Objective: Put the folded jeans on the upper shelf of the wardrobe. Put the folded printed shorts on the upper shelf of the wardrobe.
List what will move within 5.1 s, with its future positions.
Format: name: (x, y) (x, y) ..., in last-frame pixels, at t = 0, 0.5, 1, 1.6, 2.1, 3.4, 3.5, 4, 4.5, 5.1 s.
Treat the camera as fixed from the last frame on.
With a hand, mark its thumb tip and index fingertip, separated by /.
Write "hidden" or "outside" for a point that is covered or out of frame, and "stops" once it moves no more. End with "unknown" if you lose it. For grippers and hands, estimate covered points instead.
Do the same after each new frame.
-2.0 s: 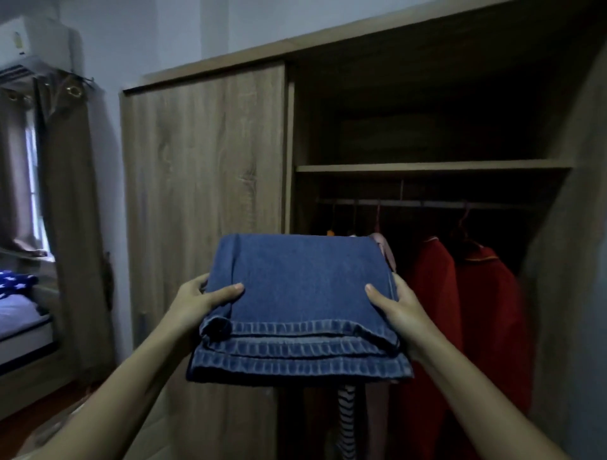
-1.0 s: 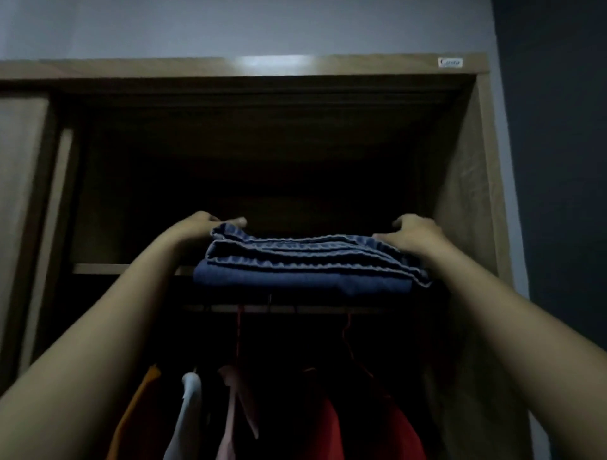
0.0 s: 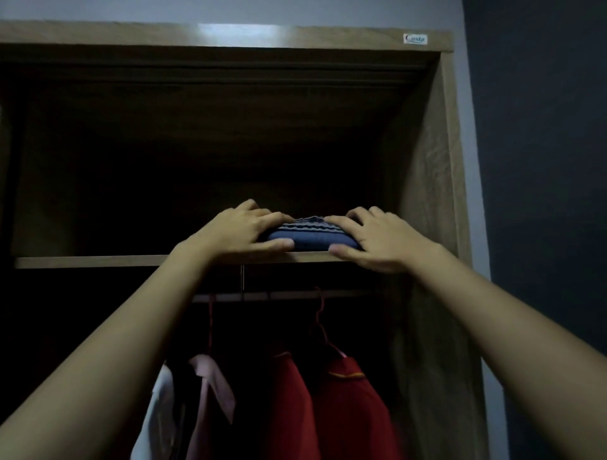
left hand: (291, 242)/(294, 214) (265, 250)/(254, 193) outside unknown
right hand: (331, 245)/(326, 208) (287, 274)/(298, 213) outside unknown

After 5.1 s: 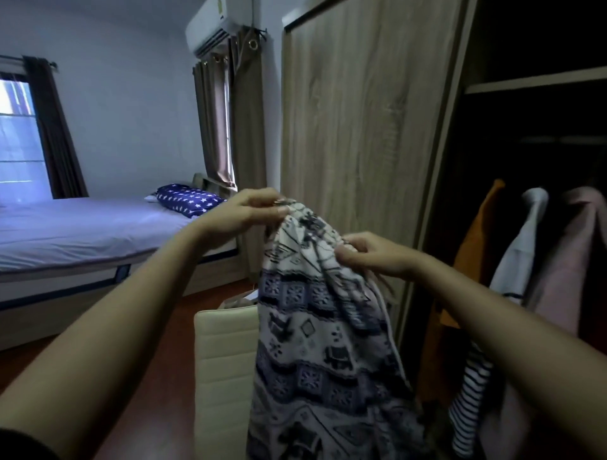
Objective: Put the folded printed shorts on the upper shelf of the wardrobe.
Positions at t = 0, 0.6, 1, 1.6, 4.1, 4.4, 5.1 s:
elephant-print shorts: (327, 341) (313, 307) (310, 282) (298, 315) (229, 434) outside outside
left hand: (284, 214)/(283, 220) (256, 218)/(232, 215) (257, 204)/(250, 181) (253, 228)/(246, 228) unknown
right hand: (332, 262)/(343, 276) (389, 224)/(385, 216) (390, 202)/(400, 195) (359, 222)/(357, 225) (324, 423)/(324, 415) outside outside

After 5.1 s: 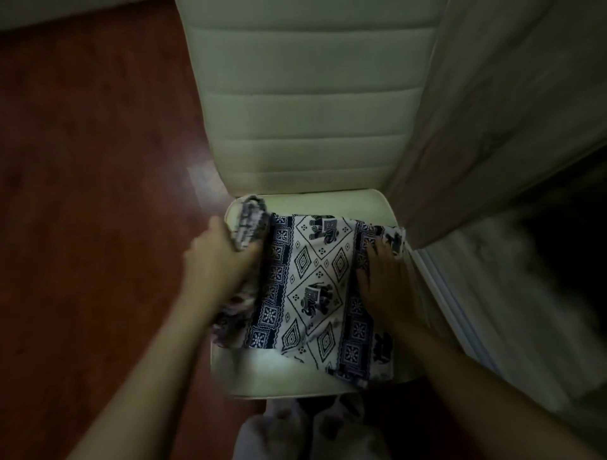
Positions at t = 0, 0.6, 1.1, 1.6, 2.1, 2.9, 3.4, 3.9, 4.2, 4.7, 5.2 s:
elephant-print shorts: (305, 289) (320, 289) (317, 292) (317, 289) (323, 291) (327, 288) (329, 291) (326, 291) (322, 293) stops
left hand: (254, 241)/(228, 235) (335, 274)/(314, 243) (271, 247)/(248, 234) (284, 250)/(293, 226) (330, 352)/(339, 322) (265, 287)/(248, 284) (258, 248)/(252, 257) (263, 299)/(260, 315) (239, 293)/(231, 310) (291, 291)/(278, 263) (290, 293)/(264, 265)
right hand: (359, 266)/(369, 245) (364, 285)/(372, 258) (329, 282)/(333, 251) (359, 235)/(335, 239) (377, 273)/(383, 267) (384, 242)/(389, 247) (396, 265)/(416, 255) (390, 283)/(405, 271) (395, 279)/(409, 267) (343, 291)/(350, 262) (342, 299)/(376, 272)

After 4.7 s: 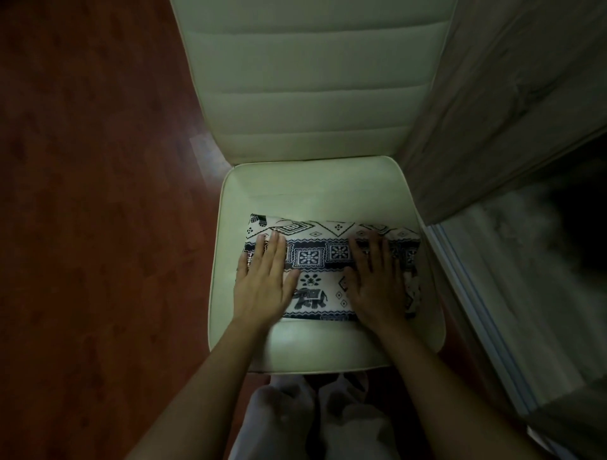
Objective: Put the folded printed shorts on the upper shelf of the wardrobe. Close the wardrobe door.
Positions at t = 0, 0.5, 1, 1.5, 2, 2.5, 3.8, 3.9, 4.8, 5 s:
elephant-print shorts: (325, 268) (325, 270) (324, 269) (381, 201) hidden hidden hidden hidden hidden hidden
left hand: (290, 265)/(277, 235) (288, 267)/(262, 237) (289, 269)/(263, 237) (303, 189)/(260, 123) unknown
right hand: (347, 266)/(356, 235) (346, 274)/(385, 247) (348, 272)/(384, 241) (441, 207)/(501, 157) unknown

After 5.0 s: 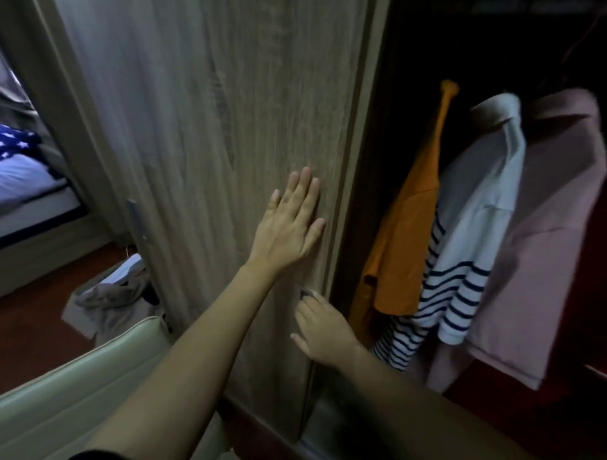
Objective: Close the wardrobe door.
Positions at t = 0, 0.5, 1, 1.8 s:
wooden sliding wardrobe door: (228, 175) (236, 176) (386, 212) hidden
left hand: (319, 217)/(309, 175) (328, 225)/(320, 187) (431, 266)/(446, 228) outside
right hand: (294, 337)/(303, 313) (308, 338)/(309, 329) (382, 386)/(388, 385) outside

